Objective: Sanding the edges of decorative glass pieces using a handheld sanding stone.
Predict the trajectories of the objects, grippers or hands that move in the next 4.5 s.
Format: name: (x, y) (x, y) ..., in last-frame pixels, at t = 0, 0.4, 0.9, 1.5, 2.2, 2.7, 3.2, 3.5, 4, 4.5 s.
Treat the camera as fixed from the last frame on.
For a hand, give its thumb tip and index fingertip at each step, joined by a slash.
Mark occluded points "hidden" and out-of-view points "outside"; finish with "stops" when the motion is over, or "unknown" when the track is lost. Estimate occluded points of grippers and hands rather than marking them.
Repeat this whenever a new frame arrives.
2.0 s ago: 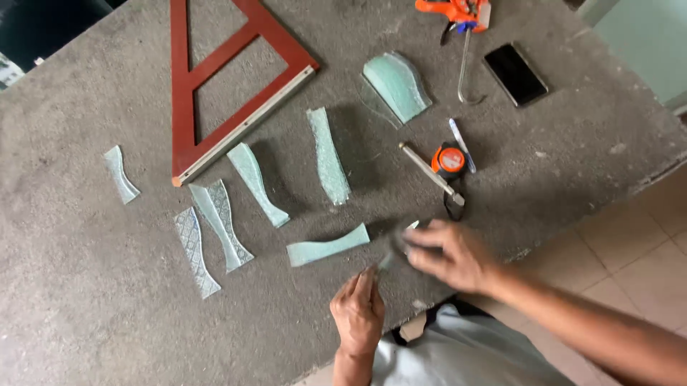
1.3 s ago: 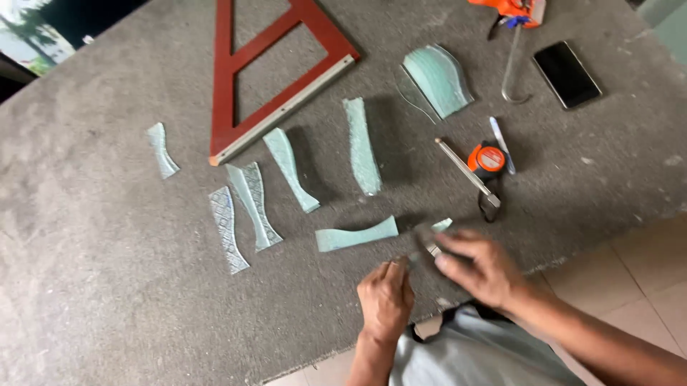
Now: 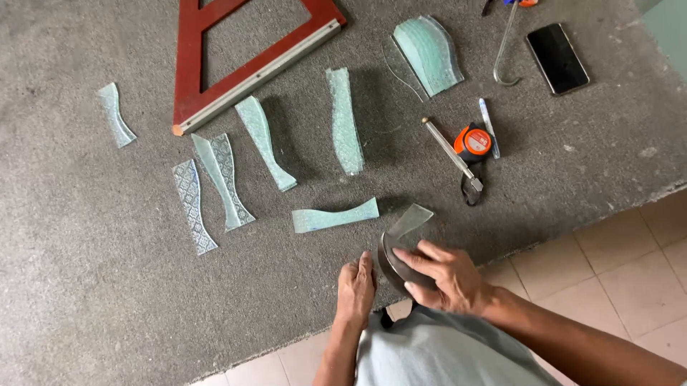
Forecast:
dark half-round sanding stone: (400, 267) (433, 247) (402, 271) (462, 232) (401, 258) (393, 262) (414, 236) (425, 223) (409, 236) (492, 235)
wavy patterned glass strip: (399, 228) (394, 239) (396, 238) (390, 243) (416, 227) (408, 224) (395, 242) (387, 253) (383, 255) (393, 245)
left hand: (363, 256)/(370, 285) (362, 258)/(371, 284) (368, 258)/(380, 285) (372, 259)/(376, 247) (392, 259)/(393, 273) (398, 276)/(393, 270) (365, 292)/(365, 284) (370, 282)/(371, 281) (371, 266)/(375, 264) (372, 254)/(372, 254)
right hand: (411, 273)/(400, 238) (430, 263)/(430, 230) (411, 289)/(399, 252) (466, 238)/(469, 215) (409, 269)/(398, 235) (423, 280)/(410, 252) unknown

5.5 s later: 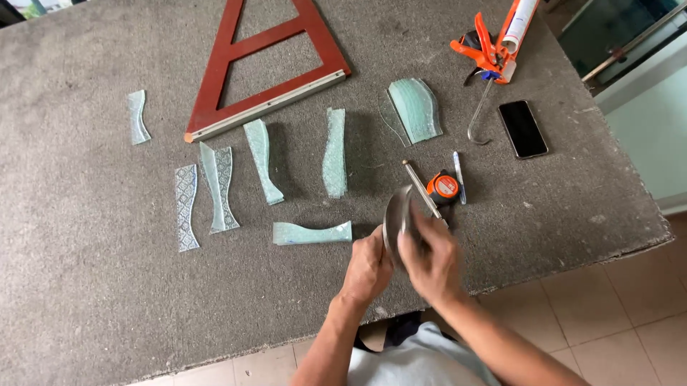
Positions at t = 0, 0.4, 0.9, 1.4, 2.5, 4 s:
dark half-round sanding stone: (400, 227) (434, 230) (399, 207) (423, 209) (354, 231) hidden
wavy patterned glass strip: (380, 234) (372, 232) (365, 240) (362, 262) (330, 250) (280, 215)
left hand: (396, 235)/(394, 251) (377, 234)/(377, 229) (375, 240)/(370, 244) (325, 232)/(330, 238) (278, 236)/(284, 236) (266, 261)/(256, 219)
right hand: (402, 225)/(403, 211) (432, 225)/(436, 200) (393, 210)/(401, 190) (427, 213)/(430, 189) (355, 252)/(358, 217) unknown

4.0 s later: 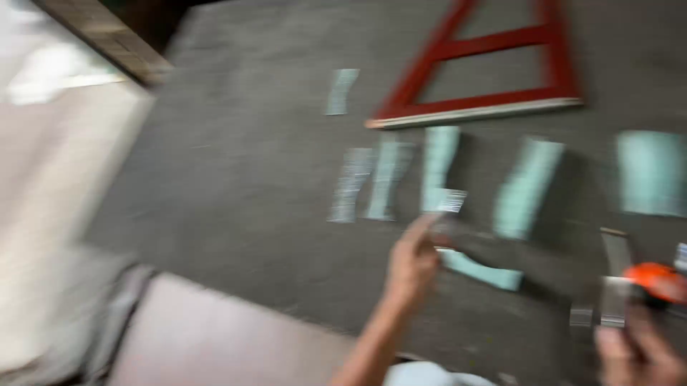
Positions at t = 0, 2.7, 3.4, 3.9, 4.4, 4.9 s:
dark half-round sanding stone: hidden (567, 318) (638, 325) (651, 322) (615, 321) (637, 304)
wavy patterned glass strip: (444, 217) (477, 256) stops
wavy patterned glass strip: (340, 92) (444, 184) (596, 313) (593, 291) (594, 308) (573, 298)
left hand: (441, 257)/(446, 213) (421, 209)/(422, 211) (598, 325)/(593, 329) (597, 315)/(595, 329) (578, 324)/(577, 333) (567, 321)/(565, 332)

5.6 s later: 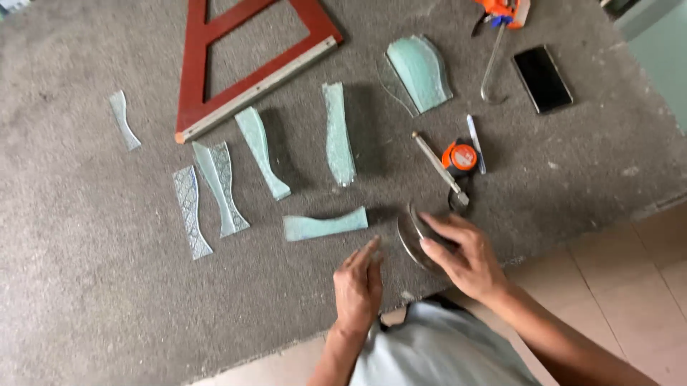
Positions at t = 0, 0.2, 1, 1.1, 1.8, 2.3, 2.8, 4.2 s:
dark half-round sanding stone: (419, 238) (405, 273) (430, 239) (425, 251) (436, 225) (437, 254) (395, 258) (408, 245)
wavy patterned glass strip: (377, 254) (401, 235) (390, 250) (392, 258) (394, 246) (373, 243) stops
left hand: (379, 265)/(379, 244) (378, 266)/(383, 257) (374, 276)/(382, 260) (376, 277)/(381, 260) (373, 270)/(373, 274) (363, 263)/(365, 260) (357, 262)/(371, 269) (355, 267)/(370, 274)
right hand: (426, 252)/(420, 226) (420, 278)/(399, 249) (433, 252)/(429, 228) (430, 258)/(425, 229) (429, 230)/(430, 209) (443, 264)/(436, 235) (397, 279)/(384, 246) (408, 260)/(409, 228)

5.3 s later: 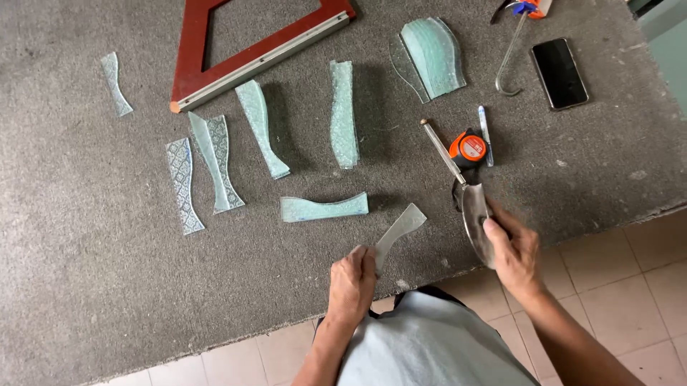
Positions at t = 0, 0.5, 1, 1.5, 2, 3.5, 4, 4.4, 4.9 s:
dark half-round sanding stone: (478, 224) (432, 247) (390, 265) (404, 223) (422, 215) (458, 239) (447, 215) (475, 193) (428, 220)
wavy patterned glass strip: (391, 236) (383, 222) (406, 227) (379, 245) (387, 239) (399, 212) (407, 224) (400, 222) (381, 257)
left hand: (370, 254)/(373, 247) (373, 243)/(378, 251) (376, 256)/(377, 267) (371, 255)/(375, 263) (371, 257)/(375, 258) (406, 219)/(406, 221) (417, 230)/(418, 248) (401, 233)/(405, 245) (410, 240)/(401, 234)
right hand: (489, 224)/(484, 197) (438, 257)/(428, 230) (399, 271)/(388, 237) (401, 246)/(404, 213) (414, 236)/(410, 209) (462, 253)/(460, 238) (449, 225)/(447, 188) (483, 187)/(483, 157) (430, 232)/(438, 193)

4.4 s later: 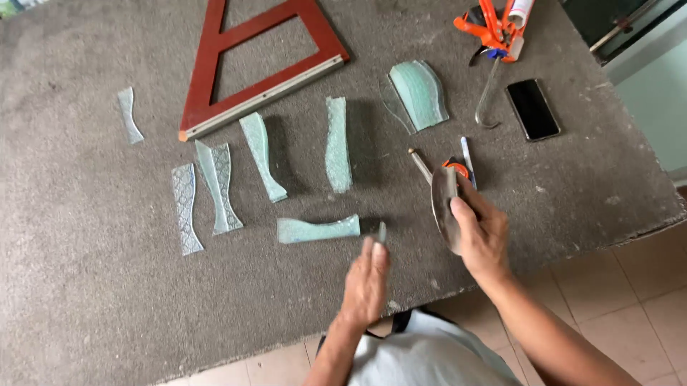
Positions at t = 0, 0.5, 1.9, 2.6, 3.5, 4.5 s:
dark half-round sanding stone: (447, 208) (405, 235) (392, 265) (427, 250) (391, 259) (417, 237)
wavy patterned glass strip: (380, 238) (365, 273) (339, 239) (341, 242) (346, 238) (330, 226)
left hand: (381, 249)/(387, 260) (392, 256)/(383, 251) (312, 220)/(303, 216) (310, 216)/(323, 219) (334, 227)/(327, 226) (338, 237)/(344, 222)
right hand: (452, 202)/(451, 176) (407, 246)/(413, 210) (391, 296)/(387, 245) (436, 266)/(433, 222) (389, 283)/(391, 237) (402, 253)/(427, 221)

